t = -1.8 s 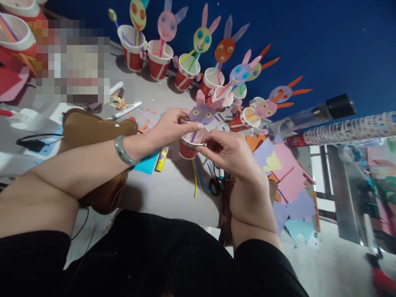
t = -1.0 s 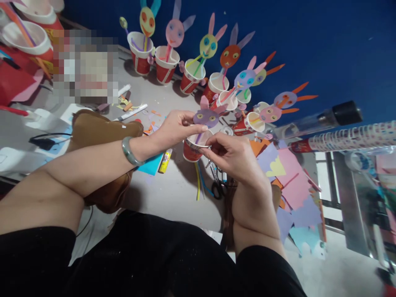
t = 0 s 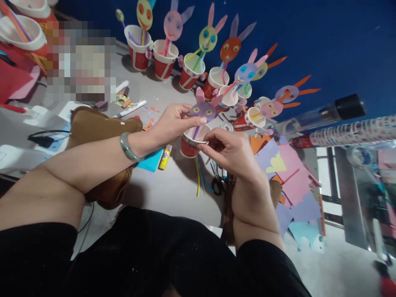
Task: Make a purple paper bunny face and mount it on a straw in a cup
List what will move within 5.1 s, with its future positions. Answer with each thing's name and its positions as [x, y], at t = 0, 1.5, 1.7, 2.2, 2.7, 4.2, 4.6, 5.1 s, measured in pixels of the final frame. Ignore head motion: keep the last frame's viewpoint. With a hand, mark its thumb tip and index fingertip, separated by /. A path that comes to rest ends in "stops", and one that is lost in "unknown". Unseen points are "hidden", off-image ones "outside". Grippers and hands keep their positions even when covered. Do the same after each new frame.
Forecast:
red paper cup with purple bunny face on a straw: [194, 139] [203, 118] [207, 121] [217, 120] [211, 116] stops
small purple paper piece: hidden hidden hidden hidden hidden [170, 175] [176, 174] [180, 174]
left hand: [217, 119]/[205, 121] [205, 133]/[201, 111] [204, 139]/[204, 114] [193, 126]/[198, 100] [187, 111]/[195, 85] [189, 111]/[201, 96] [197, 154]/[204, 158] [173, 187]/[180, 186]
right hand: [196, 144]/[204, 145] [189, 159]/[191, 157] [211, 143]/[217, 131] [216, 129]/[216, 130] [214, 127]/[214, 120] [179, 187]/[171, 177] [182, 185]/[177, 176] [191, 180]/[186, 173]

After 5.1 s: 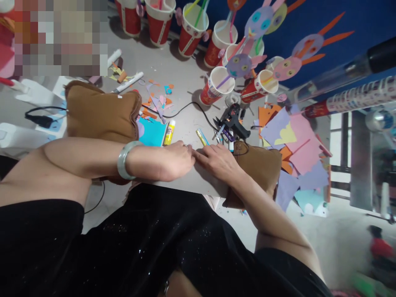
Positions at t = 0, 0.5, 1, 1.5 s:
small purple paper piece: [186, 152] [191, 152] [195, 152] [196, 147]
left hand: [180, 163]/[187, 163] [174, 168]/[194, 157] [183, 175]/[195, 156] [189, 179]/[196, 151]
right hand: [197, 157]/[191, 151] [199, 156]/[191, 148] [219, 152]/[220, 151] [208, 158]/[206, 152]

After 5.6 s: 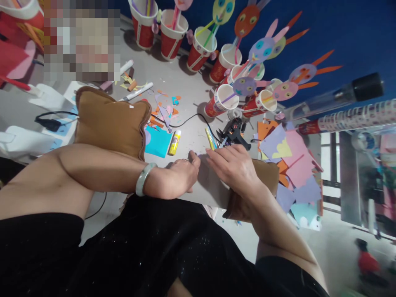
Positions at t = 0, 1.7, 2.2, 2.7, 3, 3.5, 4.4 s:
white marker pen: [137, 92] [137, 92] [137, 92] [137, 92] [127, 95] [175, 102] [225, 152]
right hand: [209, 157]/[206, 151] [247, 133]/[250, 136] [229, 132]/[229, 135] [153, 97]/[148, 91] [141, 87]/[146, 93] [181, 126]/[186, 126] [224, 170]/[223, 170]

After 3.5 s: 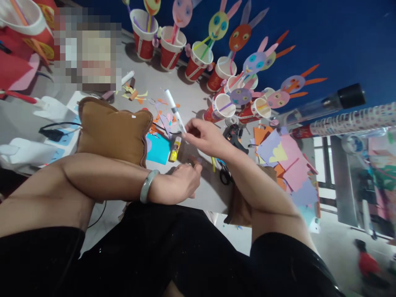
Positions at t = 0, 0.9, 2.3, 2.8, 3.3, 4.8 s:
white marker pen: [176, 111] [225, 158] [293, 192] [291, 184] [237, 181] [213, 176]
left hand: [195, 191]/[195, 168] [199, 189]/[195, 165] [235, 194]/[217, 200] [201, 207]/[200, 206] [198, 188]/[198, 182] [192, 188]/[194, 176]
right hand: [181, 134]/[186, 134] [224, 176]/[223, 176] [295, 186]/[271, 193] [288, 175]/[278, 180] [222, 171]/[220, 164] [207, 169]/[201, 159]

